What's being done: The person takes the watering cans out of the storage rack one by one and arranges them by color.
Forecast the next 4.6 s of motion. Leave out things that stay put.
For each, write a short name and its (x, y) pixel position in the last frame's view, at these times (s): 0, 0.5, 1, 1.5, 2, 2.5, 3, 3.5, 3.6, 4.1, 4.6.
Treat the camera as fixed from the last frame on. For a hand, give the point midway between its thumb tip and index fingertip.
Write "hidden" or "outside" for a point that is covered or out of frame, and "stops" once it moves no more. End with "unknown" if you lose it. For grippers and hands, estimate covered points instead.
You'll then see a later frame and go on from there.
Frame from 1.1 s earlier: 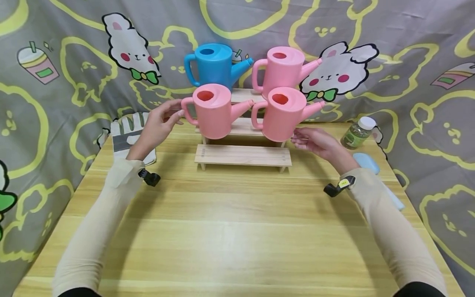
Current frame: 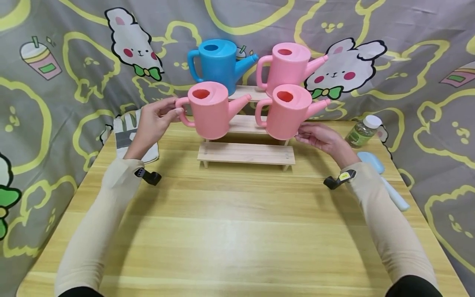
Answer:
pink watering can: (210, 111) (208, 124) (222, 150) (228, 166) (234, 176) stops
left hand: (182, 105) (178, 118) (194, 141) (201, 158) (211, 170) (210, 174) (210, 174) (209, 174) (208, 173) (203, 136) (230, 116)

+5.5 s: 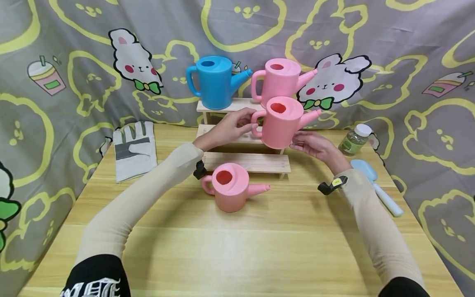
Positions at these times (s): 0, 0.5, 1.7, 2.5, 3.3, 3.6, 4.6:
pink watering can: (281, 122) (279, 124) (188, 136) (169, 167) (168, 176) (168, 176) (176, 179)
left hand: (259, 121) (256, 122) (159, 137) (141, 166) (144, 173) (143, 174) (140, 127)

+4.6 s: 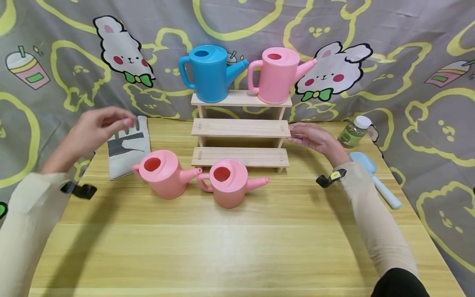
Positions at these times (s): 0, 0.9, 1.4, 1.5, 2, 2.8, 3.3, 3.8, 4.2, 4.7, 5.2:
light pink watering can: (278, 76) (278, 76) (278, 76) (278, 76) (278, 78) (254, 107) (197, 191) (198, 212) (194, 206) (192, 203) (192, 202)
left hand: (132, 122) (244, 69) (254, 62) (255, 61) (261, 72) (223, 102) (166, 175) (171, 200) (169, 200) (167, 199) (162, 201)

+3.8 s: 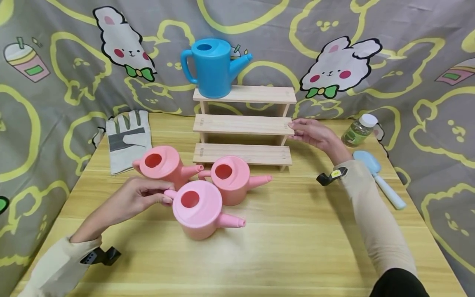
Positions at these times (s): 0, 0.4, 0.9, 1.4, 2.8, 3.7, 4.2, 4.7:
light pink watering can: (198, 210) (194, 204) stops
blue watering can: (212, 68) (212, 68) (212, 68) (212, 68) (212, 68) (232, 75) (305, 123) (327, 174)
left hand: (171, 197) (170, 197) (167, 196) (163, 198) (167, 54) (202, 68) (262, 109) (293, 162)

